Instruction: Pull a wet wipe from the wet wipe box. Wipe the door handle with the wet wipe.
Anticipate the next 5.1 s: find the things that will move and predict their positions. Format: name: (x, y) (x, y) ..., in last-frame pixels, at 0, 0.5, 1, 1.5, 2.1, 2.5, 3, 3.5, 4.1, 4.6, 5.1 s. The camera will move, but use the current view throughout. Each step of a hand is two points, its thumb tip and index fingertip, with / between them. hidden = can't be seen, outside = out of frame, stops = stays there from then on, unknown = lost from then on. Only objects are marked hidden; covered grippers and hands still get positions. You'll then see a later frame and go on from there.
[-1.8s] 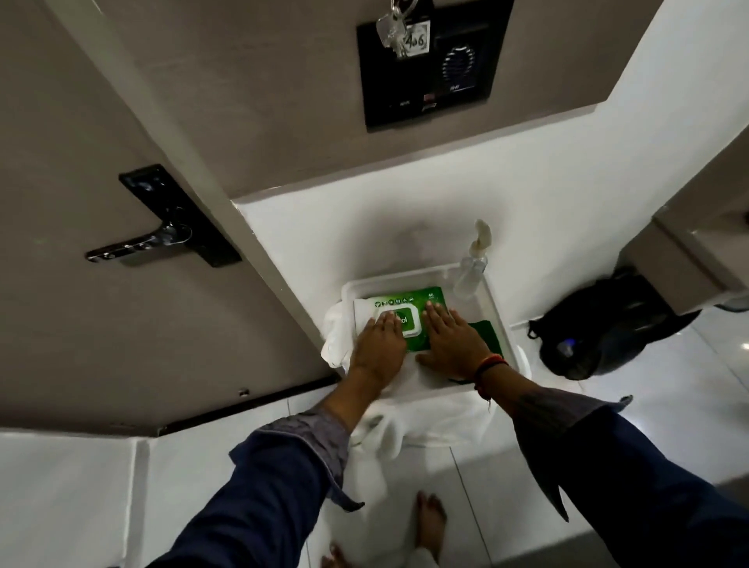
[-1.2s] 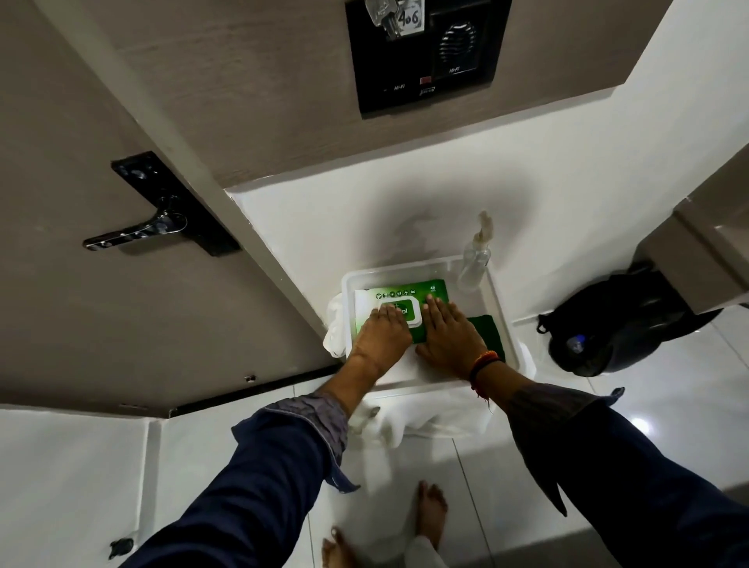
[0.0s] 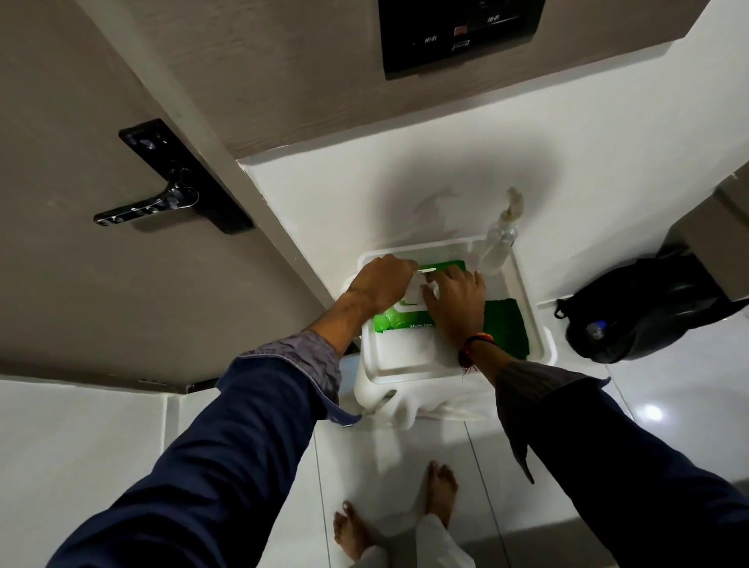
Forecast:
white wet wipe: hidden (413, 296) (426, 317) (422, 300) (180, 201) (85, 221) (97, 229) (108, 187) (112, 205) (106, 209) (102, 199)
green wet wipe pack with white flip lid: (419, 296) (417, 297) (419, 295) (413, 301) (396, 308) stops
left hand: (393, 270)/(409, 270) (393, 270)/(405, 274) (409, 303)/(410, 301) (389, 292)/(402, 275) (167, 212)/(171, 226) (50, 219)/(70, 233) (48, 224)/(34, 201) (120, 225)/(118, 219) (86, 209)/(113, 206) (82, 201)/(103, 199) (60, 186)/(92, 190)
right hand: (427, 287)/(433, 280) (420, 298)/(424, 294) (450, 325)/(447, 318) (444, 308)/(438, 301) (198, 198)/(222, 192) (105, 228)/(125, 183) (126, 215)/(132, 217) (103, 197)/(126, 198) (94, 177)/(120, 192) (100, 225)/(125, 190) (130, 202)/(116, 181)

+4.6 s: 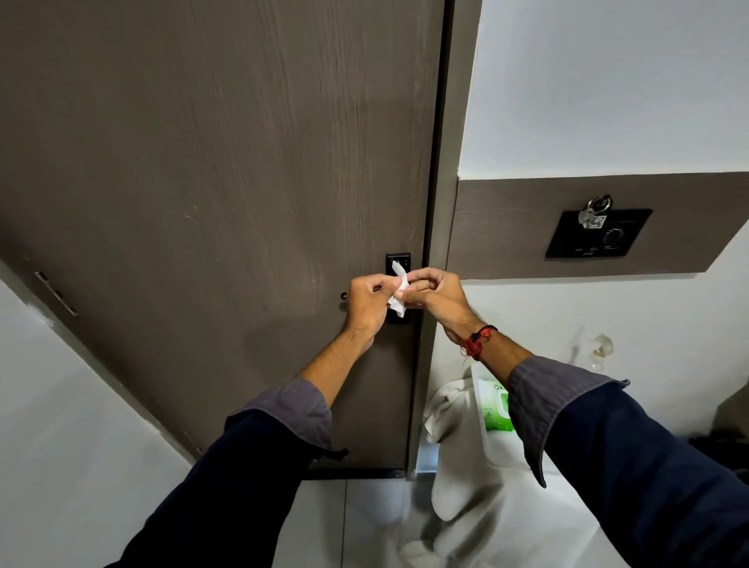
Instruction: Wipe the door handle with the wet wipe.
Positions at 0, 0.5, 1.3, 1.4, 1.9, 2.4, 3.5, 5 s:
left hand: (394, 283)/(398, 284) (382, 274)/(386, 279) (346, 298)/(352, 293) (346, 294)/(352, 290) (395, 317)/(399, 283) (407, 321)/(396, 283) (417, 298)/(394, 275) (439, 287)/(402, 297)
right hand: (399, 296)/(405, 283) (408, 289)/(402, 278) (417, 297)/(418, 296) (414, 295)/(417, 296) (431, 289)/(427, 283) (449, 259)/(459, 218) stops

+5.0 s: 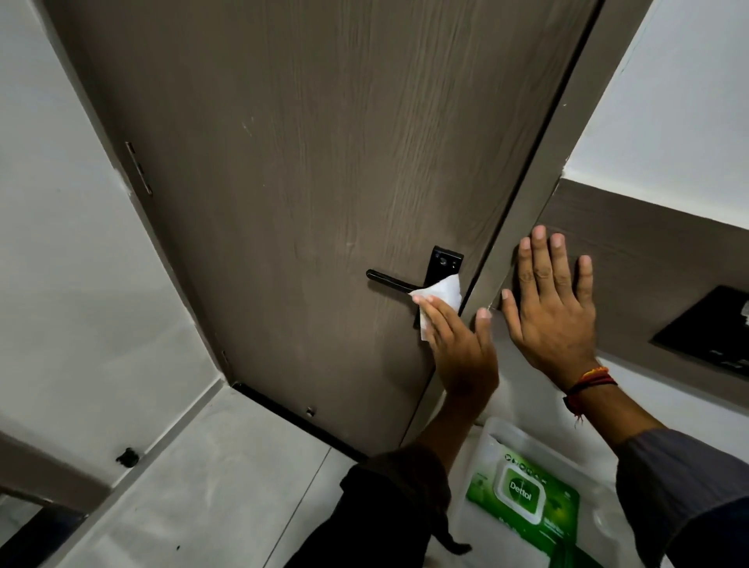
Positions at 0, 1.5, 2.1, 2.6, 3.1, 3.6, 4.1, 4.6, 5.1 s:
white wet wipe: (439, 301) (420, 286) (457, 259) (442, 263) (438, 273) (454, 266) (448, 272) (441, 290) (520, 436)
left hand: (480, 311)/(432, 303) (440, 302)/(443, 273) (442, 275)/(448, 260) (455, 304)/(447, 273) (420, 304)/(425, 285) (454, 317)/(464, 276) (440, 321)/(450, 280) (420, 303)/(434, 292) (477, 444)/(501, 423)
right hand: (510, 286)/(534, 237) (511, 287)/(531, 242) (511, 287)/(532, 240) (510, 287)/(531, 241) (510, 287)/(532, 241) (511, 289)/(531, 242) (514, 291)/(533, 243) (503, 303)/(522, 256) (530, 434)/(516, 431)

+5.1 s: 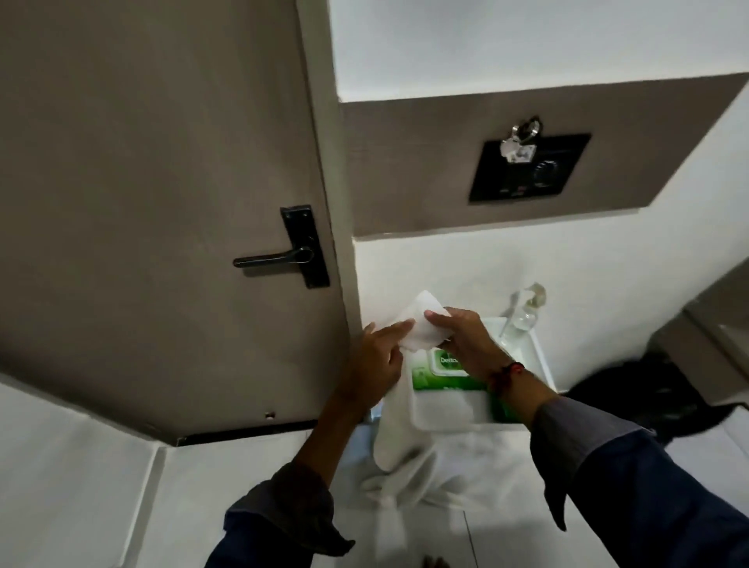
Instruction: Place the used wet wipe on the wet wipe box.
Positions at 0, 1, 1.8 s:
white wet wipe: (423, 322) (481, 364) (459, 403)
left hand: (395, 347)/(405, 321) (474, 343)/(467, 330) (440, 385)/(435, 382)
right hand: (428, 316)/(420, 321) (497, 362)/(506, 335) (479, 386)/(483, 387)

